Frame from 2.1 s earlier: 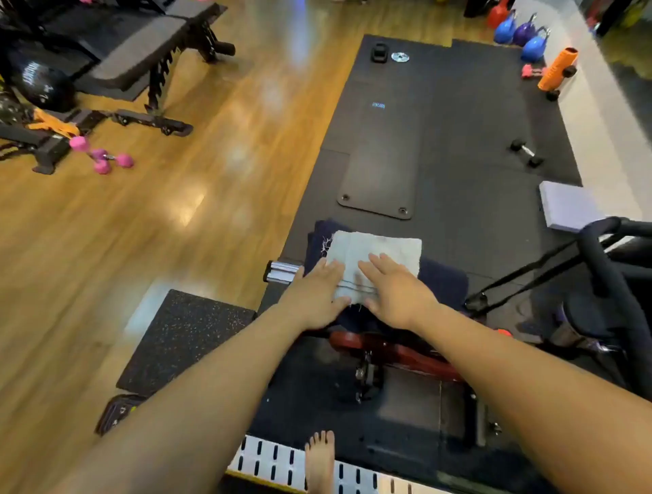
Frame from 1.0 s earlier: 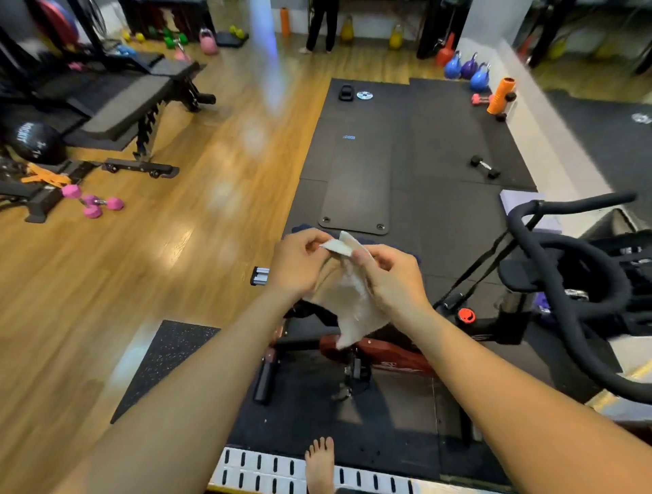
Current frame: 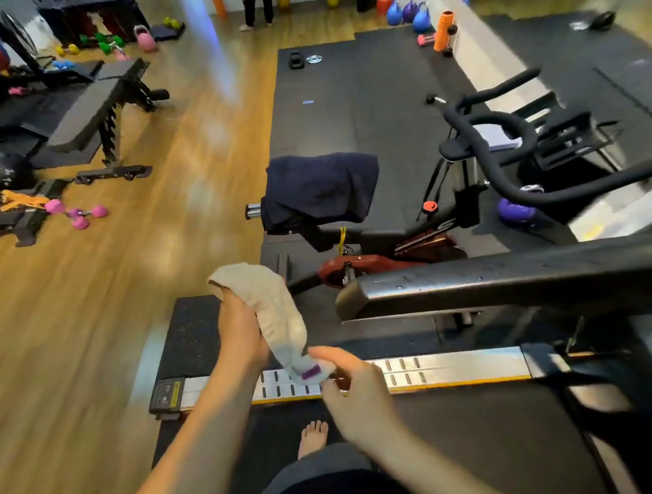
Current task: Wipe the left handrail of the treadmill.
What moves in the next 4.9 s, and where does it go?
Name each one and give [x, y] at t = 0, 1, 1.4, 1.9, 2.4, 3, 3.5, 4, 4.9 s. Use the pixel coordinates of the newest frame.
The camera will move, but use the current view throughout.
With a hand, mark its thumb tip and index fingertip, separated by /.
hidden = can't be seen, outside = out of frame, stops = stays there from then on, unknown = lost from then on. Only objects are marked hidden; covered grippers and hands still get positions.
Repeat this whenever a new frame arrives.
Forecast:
small white towel: [277, 314] [357, 319] [353, 309] [352, 316] [359, 311] [357, 301] [365, 305] [358, 288] [373, 294]
left hand: [241, 271]/[260, 277] [372, 341]/[355, 299] [370, 329]/[355, 291] [359, 348]/[350, 306] [362, 332]/[357, 291] [371, 311]/[363, 271] [368, 317]/[355, 278] [363, 285]/[372, 268] [394, 280]/[385, 266]
right hand: [321, 373]/[306, 352] [397, 372]/[397, 346] [387, 345]/[390, 315] [383, 350]/[389, 324] [386, 340]/[396, 315] [376, 332]/[387, 309] [410, 335]/[426, 325] [367, 316]/[377, 302] [363, 280]/[369, 282]

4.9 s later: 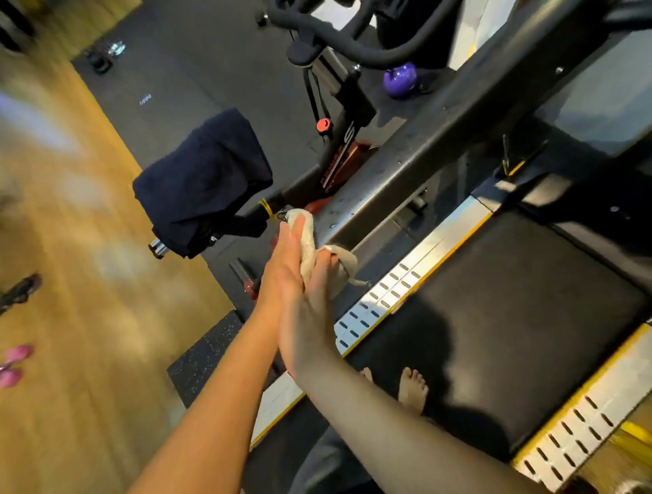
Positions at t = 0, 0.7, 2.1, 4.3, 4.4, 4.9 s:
small white towel: [311, 251] [299, 266] [306, 263] hidden [327, 265] [319, 274]
left hand: [318, 224]/[308, 214] [297, 232]/[314, 235] [298, 253]/[302, 214] unknown
right hand: [286, 248]/[296, 243] [310, 236]/[338, 220] [327, 221]/[362, 219] unknown

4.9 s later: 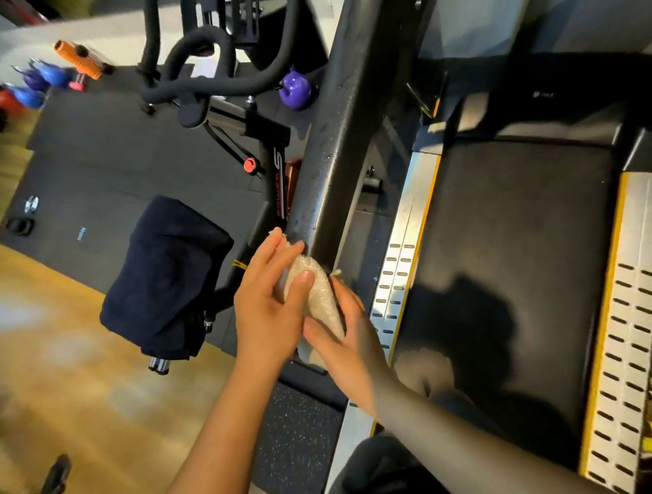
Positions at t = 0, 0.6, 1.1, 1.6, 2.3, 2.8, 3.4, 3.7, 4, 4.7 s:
small white towel: [317, 304] [286, 301] [234, 340] [118, 422] outside [42, 459] [106, 442] [274, 397] [345, 321] [328, 258]
left hand: [305, 272]/[300, 245] [220, 261]/[221, 270] [85, 291]/[102, 292] outside outside outside [108, 442]/[111, 433] [265, 403]/[270, 394] [321, 325]/[321, 310] [303, 305]/[303, 263]
right hand: [309, 323]/[322, 271] [338, 279]/[349, 281] [307, 299]/[275, 265] [158, 398]/[175, 375] [89, 423]/[100, 361] [93, 297]/[99, 297] outside [296, 405]/[290, 341] [374, 295]/[378, 275] [325, 264]/[341, 225]

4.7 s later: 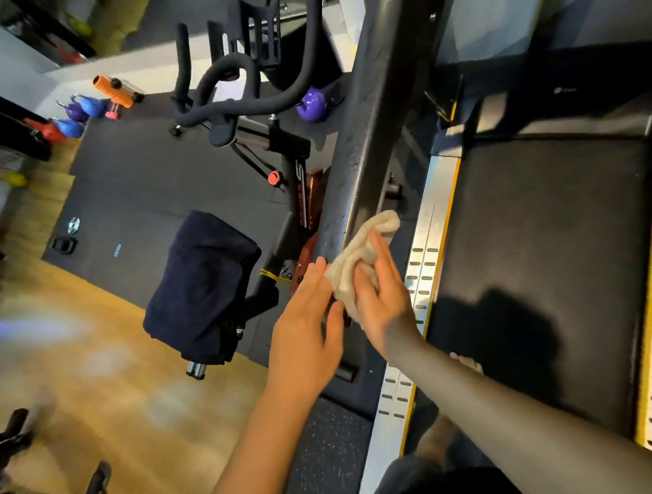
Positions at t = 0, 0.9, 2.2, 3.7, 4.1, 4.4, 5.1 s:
small white towel: [359, 260] [385, 231] [348, 276] [343, 275] [360, 261] [359, 234] [367, 238]
left hand: [338, 304]/[336, 265] [353, 317]/[333, 269] [326, 320]/[340, 285] [322, 292]/[333, 264] [327, 295]/[339, 266] [327, 295]/[338, 272] [328, 299]/[334, 266]
right hand: [357, 265]/[370, 227] [380, 202]/[368, 208] [355, 267]/[339, 253] [353, 267]/[359, 241] [373, 261]/[364, 244] [371, 228]/[372, 202] [375, 238]/[374, 217]

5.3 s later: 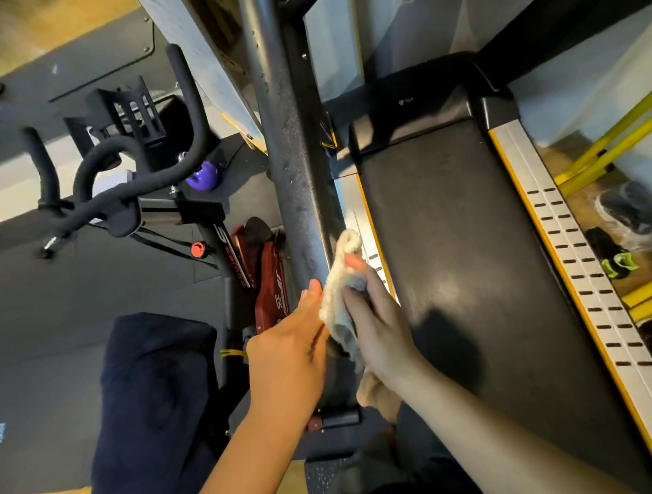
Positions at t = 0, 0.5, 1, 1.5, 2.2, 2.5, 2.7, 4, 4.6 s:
small white towel: [340, 292] [331, 258] [320, 247] [327, 249] [330, 232] [337, 283] [340, 245] [337, 277] [323, 238]
left hand: [330, 317]/[327, 290] [318, 326]/[331, 293] [323, 323]/[333, 291] [332, 324]/[335, 288] [335, 321]/[327, 288] [331, 318]/[328, 303] [336, 320]/[329, 288] [329, 321]/[330, 301] [333, 325]/[332, 292]
right hand: [343, 275]/[336, 250] [324, 265]/[327, 230] [305, 241]/[328, 203] [314, 243]/[337, 207] [330, 229]/[336, 212] [338, 271]/[332, 254] [337, 236]/[338, 217] [331, 261]/[336, 227] [326, 223]/[333, 194]

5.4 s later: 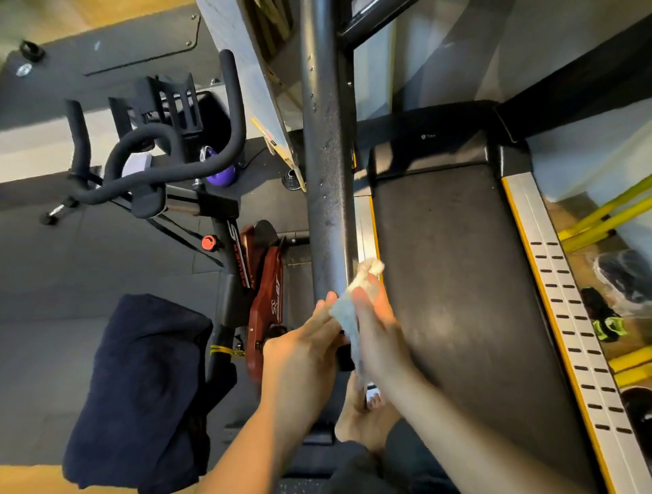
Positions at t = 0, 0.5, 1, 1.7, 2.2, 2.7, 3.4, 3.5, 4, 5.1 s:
small white towel: [354, 300] [364, 310] [367, 247] [332, 248] [309, 257] [295, 254] [333, 251] [353, 253] [358, 267] [344, 175]
left hand: [334, 338]/[348, 317] [334, 337]/[347, 306] [335, 339]/[347, 310] [339, 351]/[357, 312] [319, 340]/[340, 321] [339, 337]/[336, 315] [331, 298]/[333, 303] [348, 290]/[345, 293] [358, 225]/[342, 190] [350, 226]/[341, 195]
right hand: [352, 290]/[351, 280] [355, 273]/[349, 277] [358, 235]/[352, 235] [356, 289]/[329, 272] [280, 292]/[306, 268] [283, 289]/[313, 260] [322, 270]/[330, 252] [324, 277]/[327, 283] [364, 239]/[339, 258] [355, 154]/[348, 152]

